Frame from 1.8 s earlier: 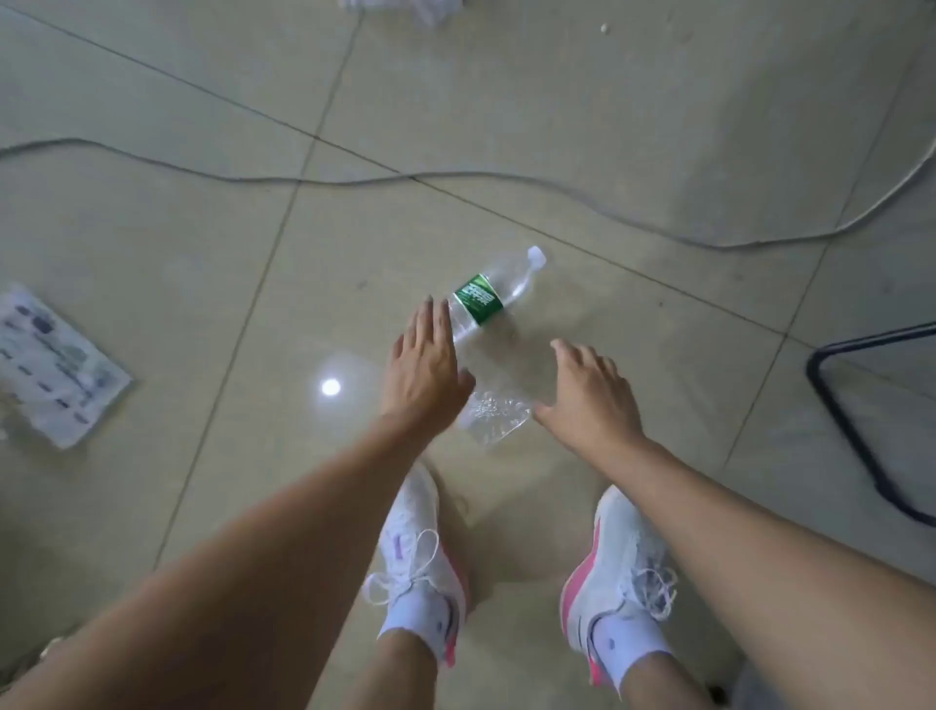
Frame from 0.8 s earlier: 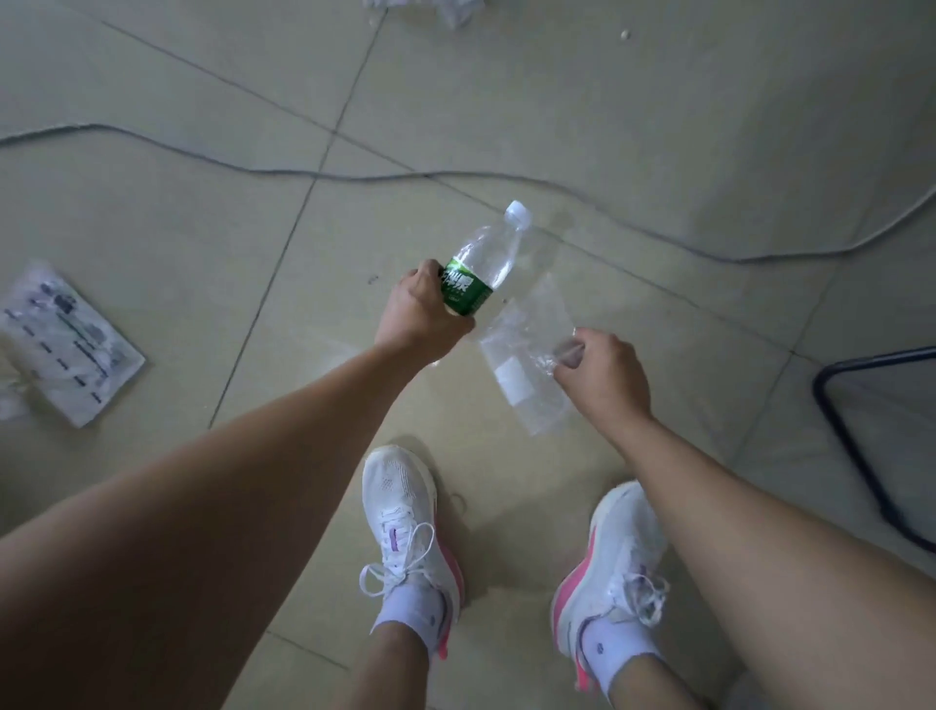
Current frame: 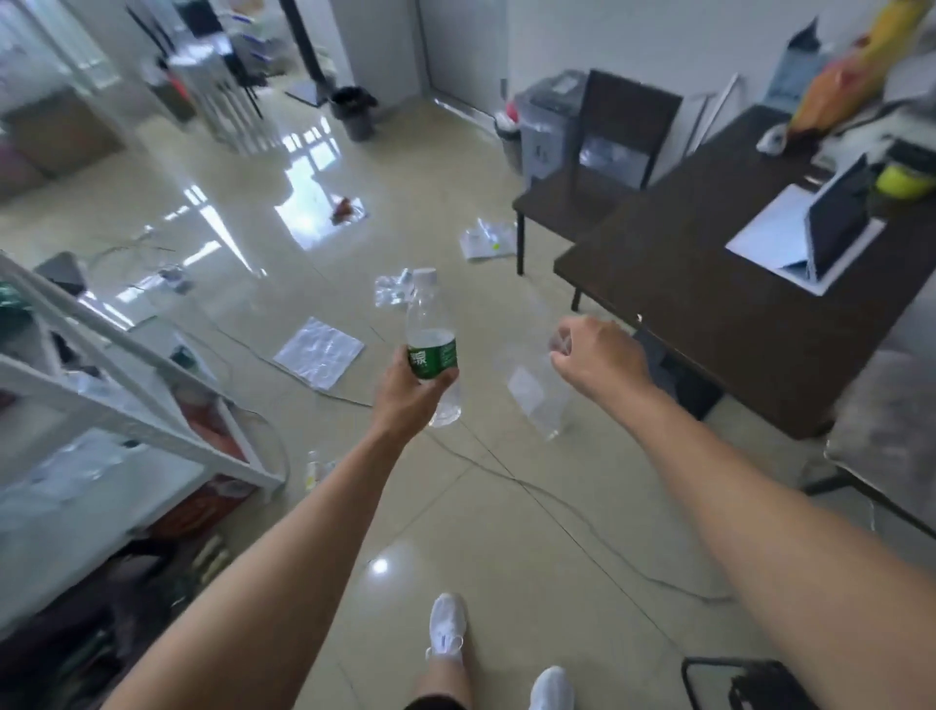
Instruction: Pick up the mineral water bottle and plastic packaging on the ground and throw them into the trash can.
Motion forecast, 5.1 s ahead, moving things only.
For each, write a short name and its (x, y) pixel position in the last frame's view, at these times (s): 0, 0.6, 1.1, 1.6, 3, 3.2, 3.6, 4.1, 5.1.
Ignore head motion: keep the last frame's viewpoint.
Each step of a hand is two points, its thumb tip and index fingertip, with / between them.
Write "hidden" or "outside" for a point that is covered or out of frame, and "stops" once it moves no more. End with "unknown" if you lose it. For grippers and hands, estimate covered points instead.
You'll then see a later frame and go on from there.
clear water bottle with green label: (433, 348) (306, 245) (270, 133) (274, 62) outside outside outside outside (346, 96)
clear plastic bag with white sticker: (535, 378) (386, 228) (340, 108) (327, 36) outside outside outside outside (347, 88)
left hand: (455, 368)/(430, 354) (330, 261)/(308, 257) (287, 146)/(271, 147) (288, 73)/(274, 76) outside outside outside outside (349, 99)/(342, 98)
right hand: (556, 352)/(558, 350) (408, 209)/(412, 213) (353, 92)/(360, 97) (335, 20)/(338, 25) outside outside outside outside (351, 96)/(352, 96)

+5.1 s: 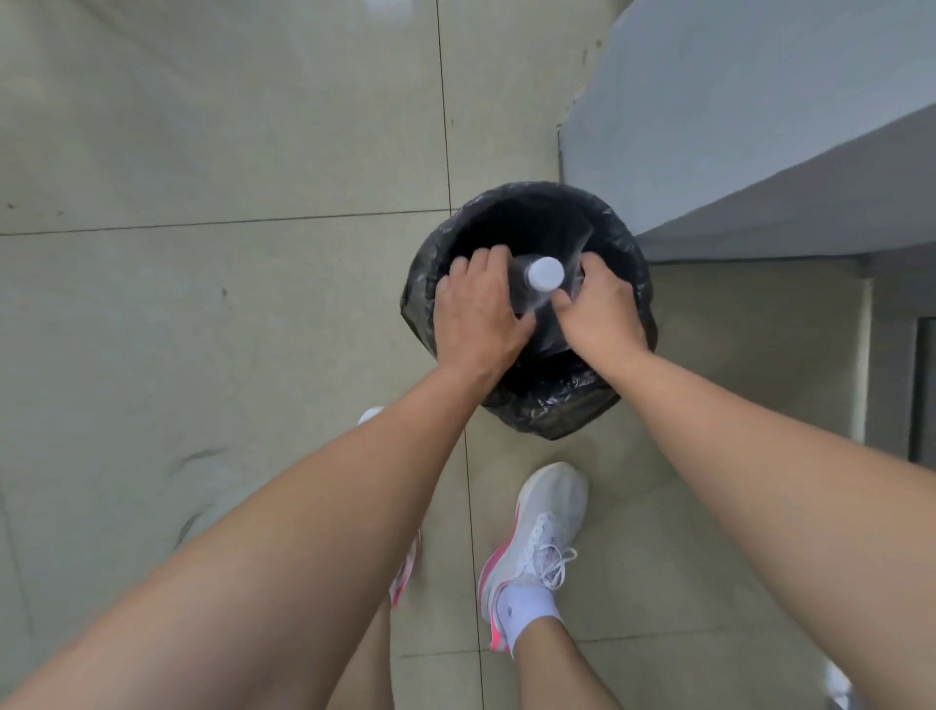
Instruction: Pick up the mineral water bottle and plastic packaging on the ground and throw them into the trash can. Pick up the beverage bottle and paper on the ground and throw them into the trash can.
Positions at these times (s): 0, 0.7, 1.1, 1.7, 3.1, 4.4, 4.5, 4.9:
clear water bottle with green label: (528, 283) (510, 287) stops

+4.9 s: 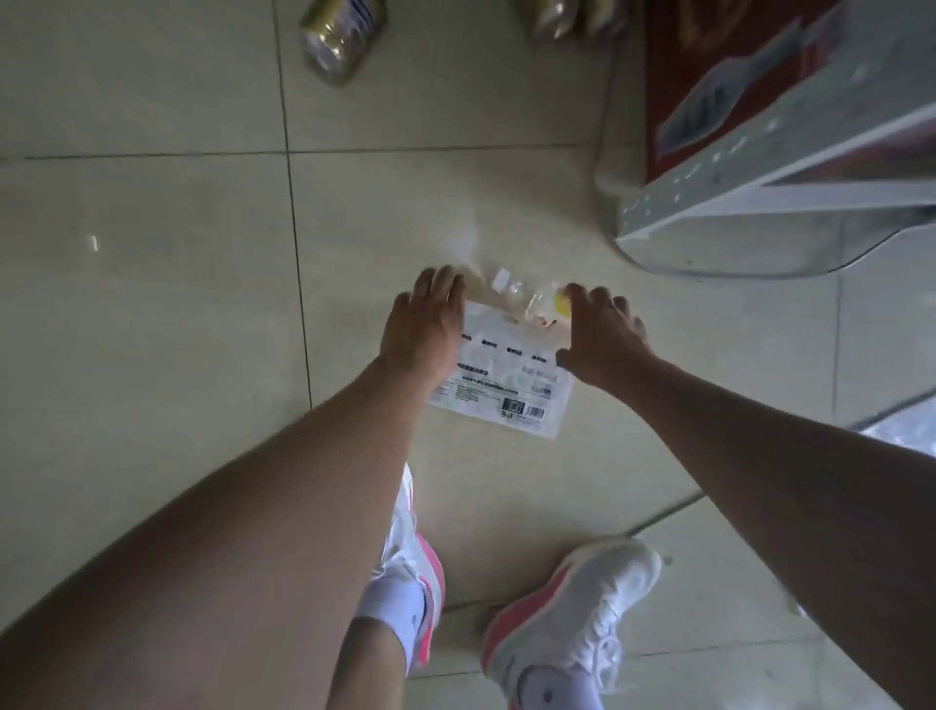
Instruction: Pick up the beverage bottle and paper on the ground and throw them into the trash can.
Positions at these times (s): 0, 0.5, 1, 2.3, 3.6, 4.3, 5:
white printed paper packet: (505, 370) (509, 367) outside hidden hidden hidden outside
small drink bottle with white lemon label: (547, 303) (586, 314) outside hidden hidden hidden outside
left hand: (443, 341)/(450, 274) (448, 332)/(455, 326) (916, 433)/(884, 429) unknown
right hand: (561, 357)/(567, 295) (580, 358)/(607, 321) outside unknown

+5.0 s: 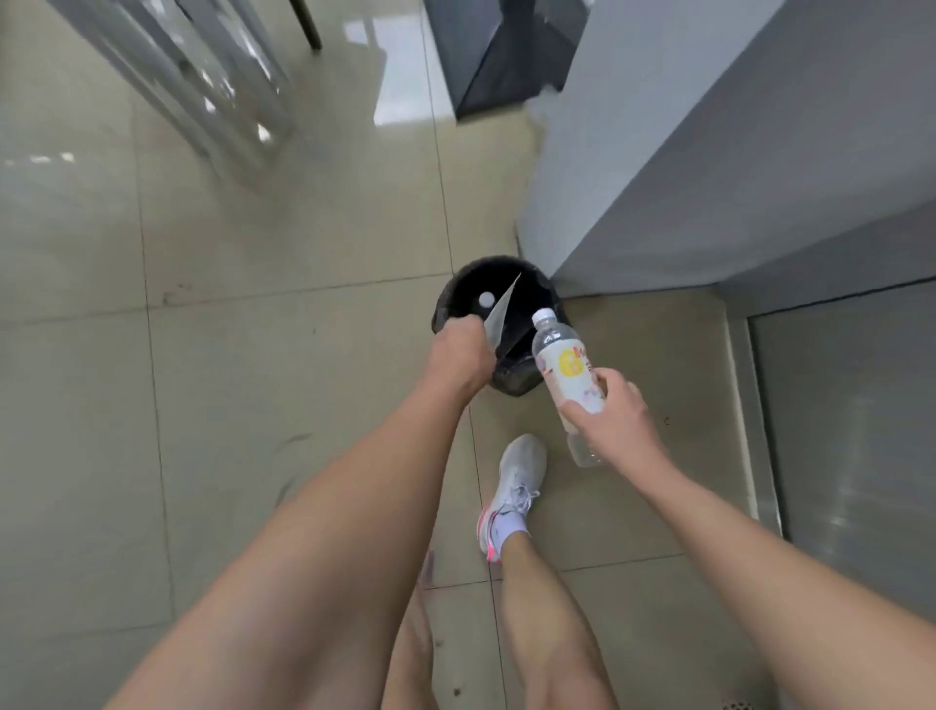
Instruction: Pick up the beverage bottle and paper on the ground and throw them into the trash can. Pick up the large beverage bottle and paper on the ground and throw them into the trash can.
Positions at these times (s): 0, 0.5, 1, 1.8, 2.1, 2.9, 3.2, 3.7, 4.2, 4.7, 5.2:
white printed paper packet: (499, 315) (509, 326) (489, 322) (488, 348) (488, 348) hidden hidden hidden hidden hidden hidden
small drink bottle with white lemon label: (569, 381) (555, 349) (525, 295) hidden hidden hidden hidden hidden hidden hidden hidden
left hand: (476, 339)/(475, 345) (480, 368)/(495, 351) (462, 352)/(473, 337) (323, 400)/(313, 342) (87, 559)/outside unknown
right hand: (568, 402)/(591, 375) (548, 362)/(566, 347) (515, 300)/(540, 287) (421, 285)/(437, 249) (73, 399)/(49, 247) unknown

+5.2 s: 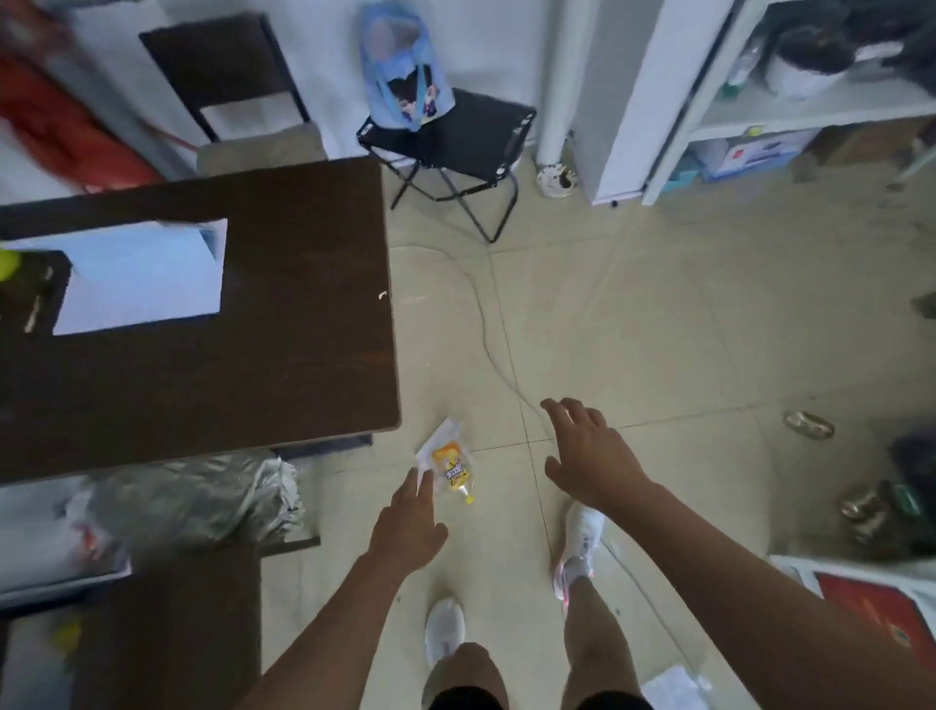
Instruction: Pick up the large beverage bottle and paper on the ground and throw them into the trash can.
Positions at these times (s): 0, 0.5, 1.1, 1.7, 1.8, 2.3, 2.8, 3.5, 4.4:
large drink bottle with yellow label and cap: (453, 468) (453, 468) (453, 468) (498, 437) (506, 424) (498, 391) (356, 460) outside hidden
plain white paper sheet: (439, 447) (439, 447) (441, 437) (458, 449) (460, 450) (457, 463) (332, 567) outside outside
left hand: (443, 521)/(427, 466) (454, 489)/(434, 471) (426, 447)/(428, 439) (447, 453)/(448, 454) (451, 455)/(451, 456) (439, 474)/(443, 470) (307, 605)/(306, 599) outside outside
right hand: (556, 458)/(550, 401) (498, 447)/(491, 423) (449, 460)/(433, 457) (519, 441)/(499, 415) (530, 430)/(511, 403) (534, 401)/(510, 358) (407, 459)/(355, 408) outside unknown

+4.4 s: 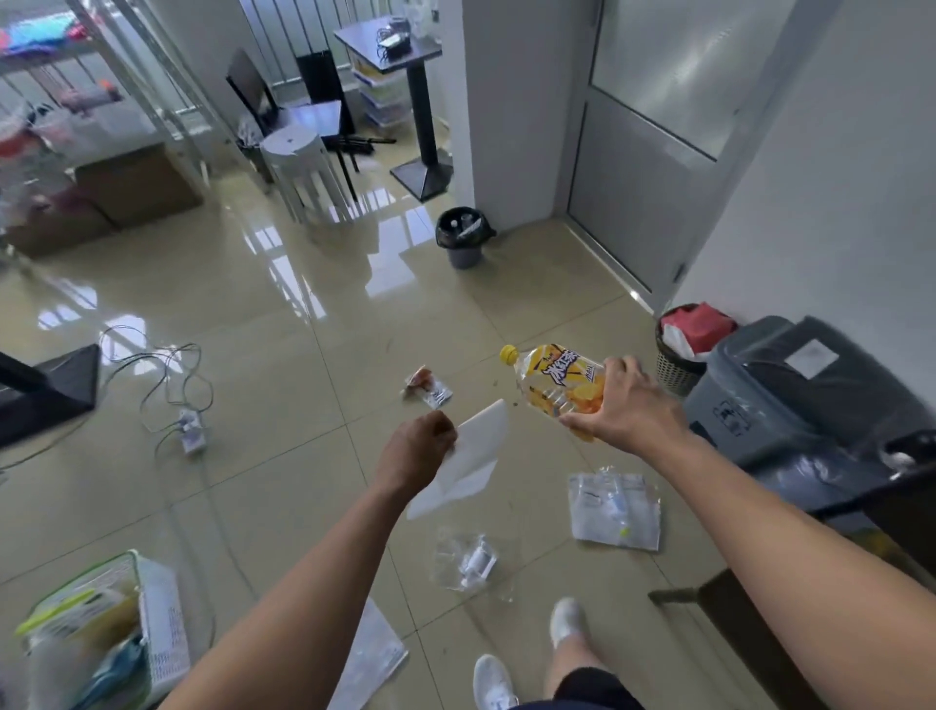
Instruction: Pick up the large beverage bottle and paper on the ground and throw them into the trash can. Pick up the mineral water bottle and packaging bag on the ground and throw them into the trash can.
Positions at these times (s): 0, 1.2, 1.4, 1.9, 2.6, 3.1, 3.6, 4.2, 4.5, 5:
large drink bottle with yellow label and cap: (565, 384) (506, 126) (500, 109) (488, 160) (480, 202) (461, 226) (463, 229) (463, 229) (463, 229) hidden
plain white paper sheet: (464, 458) (440, 144) (438, 117) (451, 153) (458, 210) (455, 197) (453, 183) hidden hidden hidden
left hand: (451, 435)/(452, 441) (426, 158)/(432, 159) (424, 133)/(429, 135) (441, 168)/(443, 170) (462, 218)/(463, 218) (439, 233)/(438, 232) (432, 205)/(425, 201) (400, 131)/(373, 125) (416, 124)/(385, 122) (503, 208)/(492, 221)
right hand: (553, 416)/(608, 370) (500, 122)/(528, 117) (493, 103)/(520, 101) (482, 152)/(501, 152) (475, 192)/(486, 191) (452, 213)/(459, 212) (452, 182)/(452, 178) (413, 87)/(397, 75) (414, 68)/(387, 56) (442, 149)/(411, 152)

